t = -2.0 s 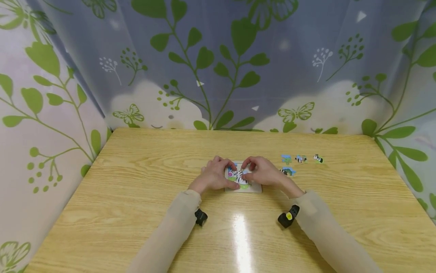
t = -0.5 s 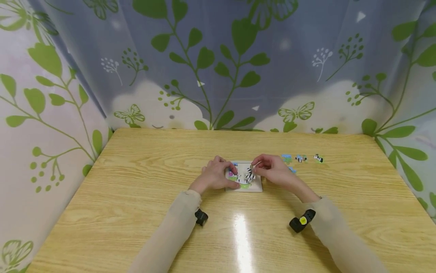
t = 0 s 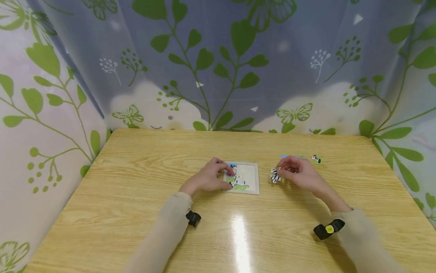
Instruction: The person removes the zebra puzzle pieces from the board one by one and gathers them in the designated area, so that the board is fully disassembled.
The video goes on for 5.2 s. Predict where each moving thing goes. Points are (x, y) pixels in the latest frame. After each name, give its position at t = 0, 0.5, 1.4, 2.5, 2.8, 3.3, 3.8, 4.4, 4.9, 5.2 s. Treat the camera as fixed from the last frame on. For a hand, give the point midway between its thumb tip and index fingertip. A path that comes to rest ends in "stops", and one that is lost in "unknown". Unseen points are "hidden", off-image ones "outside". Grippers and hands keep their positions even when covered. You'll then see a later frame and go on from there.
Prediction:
black-and-white striped zebra body puzzle piece: (275, 176) (299, 177) (304, 173) stops
right hand: (275, 168) (297, 169) (302, 166) (271, 176) (261, 178) (247, 180) (244, 182) (244, 182) (246, 181) (249, 179)

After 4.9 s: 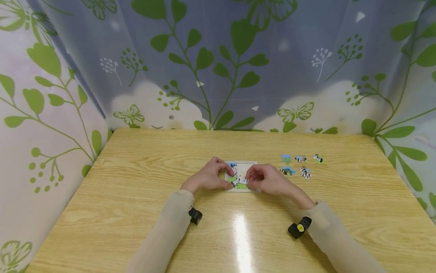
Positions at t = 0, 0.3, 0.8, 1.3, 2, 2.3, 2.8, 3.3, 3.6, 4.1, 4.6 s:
zebra legs and grass puzzle piece: (243, 184) (246, 183) (261, 179) (280, 177) (309, 178) (317, 178) (322, 176) stops
left hand: (232, 180) (232, 180) (232, 180) (232, 180) (232, 180) (232, 181) (232, 180) (231, 173) (230, 168) stops
right hand: (247, 180) (250, 179) (264, 175) (282, 174) (309, 175) (317, 174) (321, 169) (312, 167) (291, 166) (259, 166) (241, 168)

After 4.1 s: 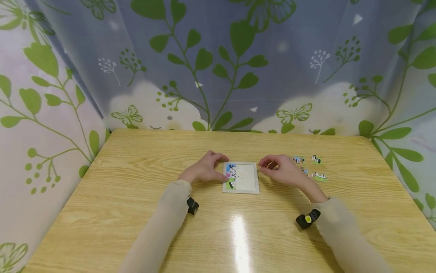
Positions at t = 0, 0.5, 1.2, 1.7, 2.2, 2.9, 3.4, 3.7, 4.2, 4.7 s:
right hand: (258, 167) (239, 168) (234, 170) stops

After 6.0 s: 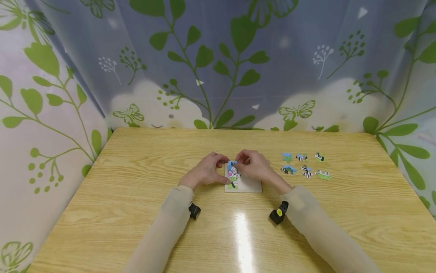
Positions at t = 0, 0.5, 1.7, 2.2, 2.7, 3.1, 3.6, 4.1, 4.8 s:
blue sky and zebra ear puzzle piece: (232, 165) (234, 164) (249, 162) (287, 183) (288, 184) (287, 188) stops
zebra face puzzle piece with pink muzzle: (233, 174) (234, 174) (244, 175) (244, 173) (243, 173) (243, 173) (243, 172) (252, 175) (309, 187)
left hand: (229, 169) (229, 170) (237, 180) (237, 180) (228, 170) stops
right hand: (236, 162) (238, 161) (253, 160) (287, 177) (290, 179) (266, 172) (245, 172) (255, 173) (308, 174)

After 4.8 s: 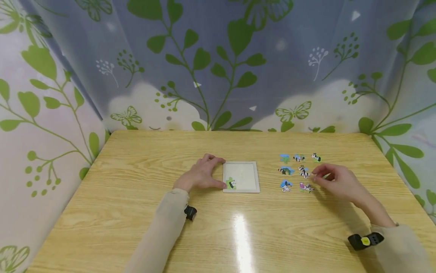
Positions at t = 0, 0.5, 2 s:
green grass corner puzzle piece with hoof: (231, 184) (231, 184) (267, 182)
right hand: (306, 175) (255, 177) (266, 176)

